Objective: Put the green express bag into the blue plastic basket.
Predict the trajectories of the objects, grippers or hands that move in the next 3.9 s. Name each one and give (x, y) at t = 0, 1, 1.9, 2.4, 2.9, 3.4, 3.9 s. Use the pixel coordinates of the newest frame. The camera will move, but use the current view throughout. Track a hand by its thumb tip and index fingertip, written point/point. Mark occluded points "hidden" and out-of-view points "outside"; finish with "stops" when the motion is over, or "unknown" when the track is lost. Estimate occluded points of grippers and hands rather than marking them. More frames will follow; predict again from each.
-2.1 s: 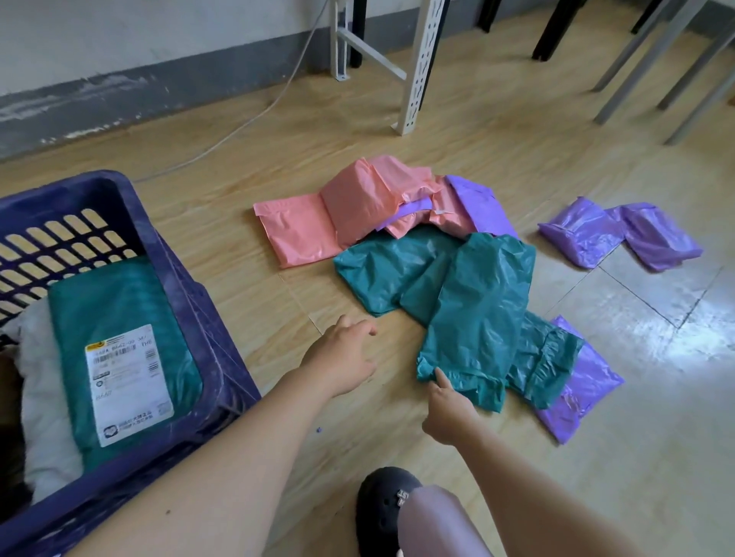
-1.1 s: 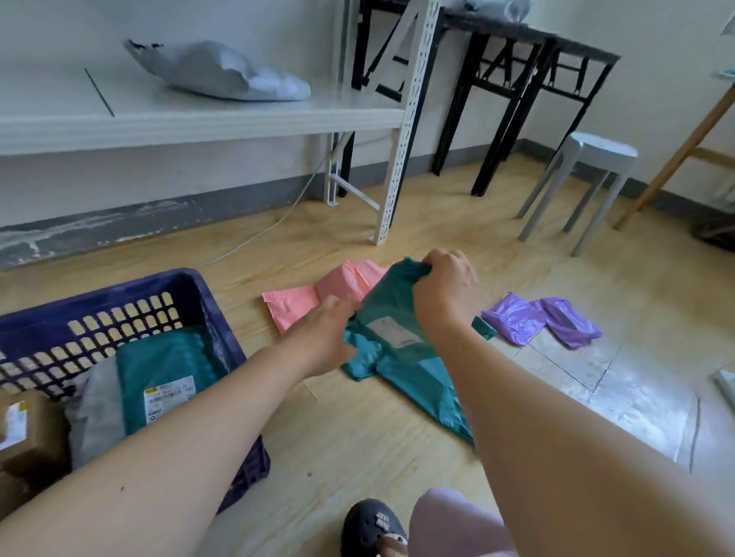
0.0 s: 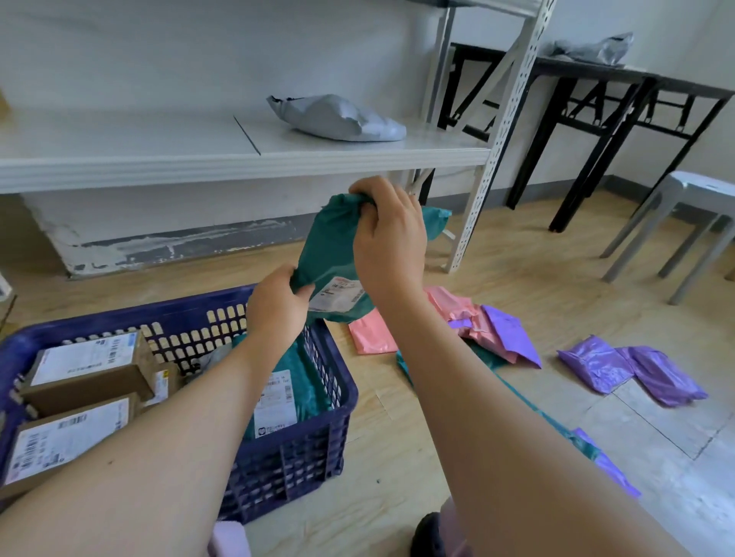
green express bag: (342, 258) (221, 366) (207, 412) (200, 406) (203, 412) (199, 415) (195, 416)
left hand: (306, 276)/(303, 280) (172, 357)/(173, 366) (161, 423)/(173, 391) (216, 478)/(213, 400) (208, 488)/(207, 403) (202, 482)/(196, 402) (194, 462)/(191, 405)
right hand: (375, 211)/(355, 186) (249, 365)/(265, 332) (241, 423)/(223, 390) (246, 459)/(226, 394) (231, 438)/(229, 377) (233, 442)/(216, 386) (214, 423)/(211, 394)

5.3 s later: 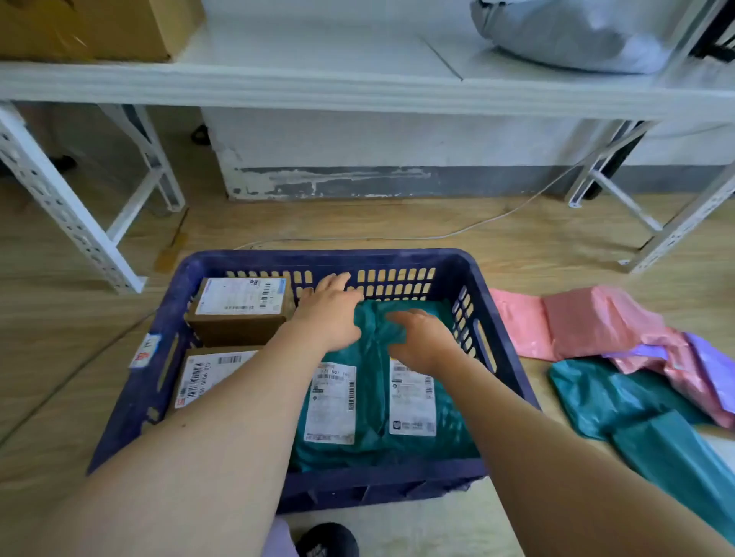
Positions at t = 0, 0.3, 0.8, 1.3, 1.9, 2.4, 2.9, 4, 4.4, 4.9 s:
green express bag: (683, 473) (683, 473) (683, 473) (683, 473) (683, 473) (683, 473) (684, 511) (731, 472) (727, 510) (616, 334)
left hand: (358, 326)/(364, 292) (453, 336)/(456, 304) (649, 393)/(649, 362) outside outside outside (728, 549)/outside outside outside (678, 418)/(709, 316)
right hand: (389, 344)/(386, 309) (496, 352)/(486, 317) (734, 430)/(708, 391) outside outside outside outside outside outside outside

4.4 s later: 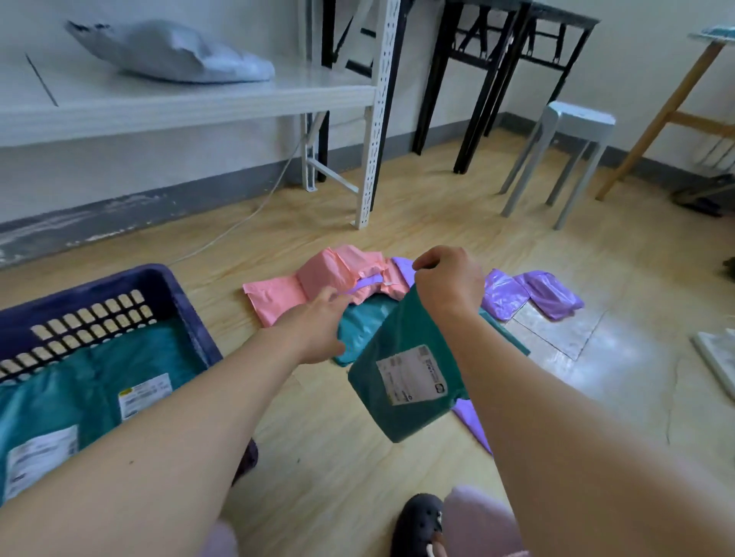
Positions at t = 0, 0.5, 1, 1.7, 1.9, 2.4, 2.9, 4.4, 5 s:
green express bag: (416, 362) (306, 286) (316, 311) (294, 279) (281, 271) (128, 287) (53, 407) (83, 460) (72, 462)
left hand: (341, 343)/(353, 294) (255, 329)/(251, 253) (249, 306)/(249, 308) (247, 258)/(266, 247) (246, 249)/(259, 238) (43, 264)/(85, 304) outside (57, 515)/(42, 413) (45, 471)/(43, 419)
right hand: (434, 275)/(413, 262) (321, 219)/(289, 210) (290, 221)/(259, 217) (304, 261)/(301, 258) (280, 253)/(280, 259) (144, 259)/(135, 269) (48, 364)/(68, 360) (101, 491)/(73, 420) (90, 487)/(73, 435)

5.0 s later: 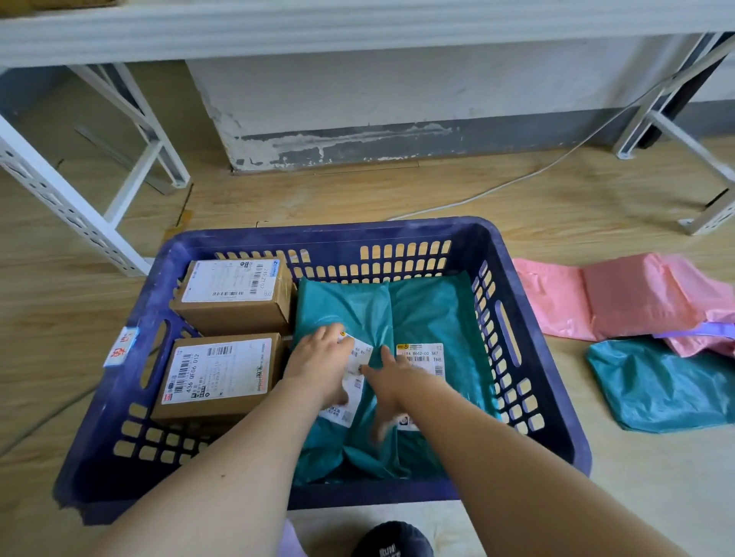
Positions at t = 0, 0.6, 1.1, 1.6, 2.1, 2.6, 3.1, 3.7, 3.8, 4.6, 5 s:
green express bag: (348, 377) (349, 371) (349, 381) (343, 344) stops
green express bag: (664, 385) (664, 385) (664, 385) (664, 385) (664, 385) (664, 385) (664, 385) (664, 385) (664, 385) (693, 381) (712, 363)
left hand: (347, 391)/(352, 338) (345, 413)/(351, 399) (331, 381)/(352, 309) (390, 353)/(390, 289) (578, 325)/(596, 293) outside (692, 392)/(703, 361) (630, 400)/(639, 367) (628, 406)/(635, 372) (621, 400)/(631, 368) (639, 380)/(657, 336)
right hand: (377, 434)/(365, 363) (372, 432)/(379, 442) (380, 412)/(370, 339) (427, 337)/(418, 306) (634, 336)/(607, 305) outside outside/(729, 392) (654, 455)/(632, 429) (646, 457)/(625, 432) (662, 423)/(660, 409) outside/(729, 362)

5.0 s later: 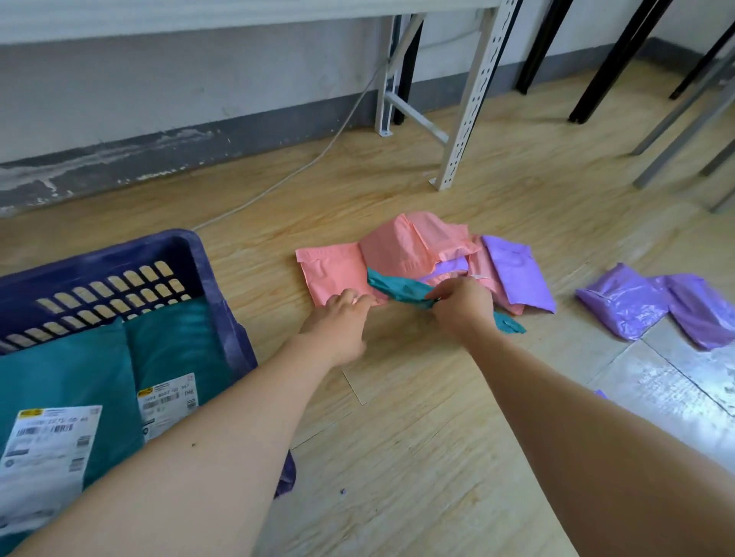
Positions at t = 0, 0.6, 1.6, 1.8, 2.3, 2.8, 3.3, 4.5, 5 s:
green express bag: (427, 296) (398, 315) (210, 230) (222, 226) (282, 256) (122, 248) (108, 383) (151, 407) (168, 406)
left hand: (361, 338)/(372, 291) (321, 320)/(326, 220) (112, 218)/(139, 226) (131, 222)/(149, 225) (132, 283)/(124, 263) (66, 305)/(73, 286) (53, 405)/(56, 403) (140, 512)/(120, 395) (159, 511)/(137, 392)
right hand: (443, 304)/(425, 293) (446, 263)/(405, 236) (292, 301)/(282, 353) (265, 284)/(264, 329) (327, 293)/(310, 263) (223, 301)/(179, 279) (172, 369)/(168, 372) (177, 474)/(167, 373) (211, 448)/(173, 370)

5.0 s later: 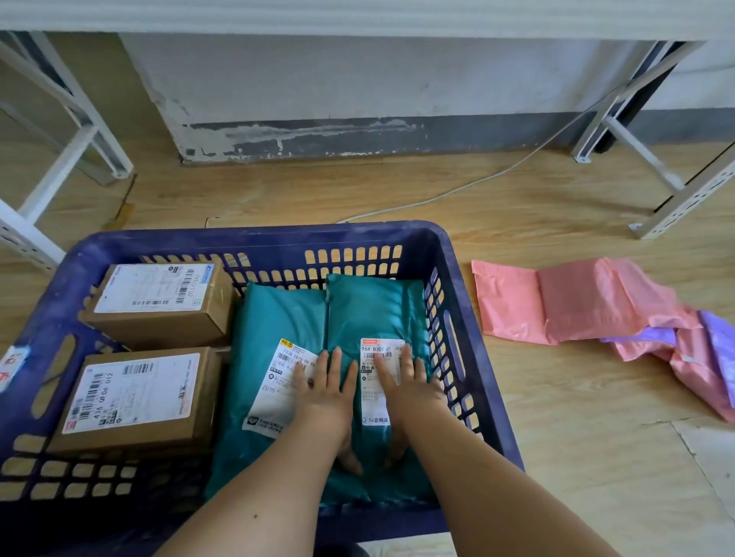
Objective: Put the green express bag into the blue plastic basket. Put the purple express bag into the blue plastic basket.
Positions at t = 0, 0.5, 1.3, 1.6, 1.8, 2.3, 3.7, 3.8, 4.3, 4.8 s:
green express bag: (377, 379) (377, 378) (377, 335) stops
left hand: (355, 468)/(350, 354) (341, 457)/(348, 354) (414, 359)/(418, 313) (554, 362)/(562, 327) (672, 406)/(671, 362) outside outside outside outside outside
right hand: (399, 431)/(379, 347) (395, 421)/(376, 346) (471, 336)/(464, 300) (636, 384)/(619, 340) outside outside outside outside outside outside

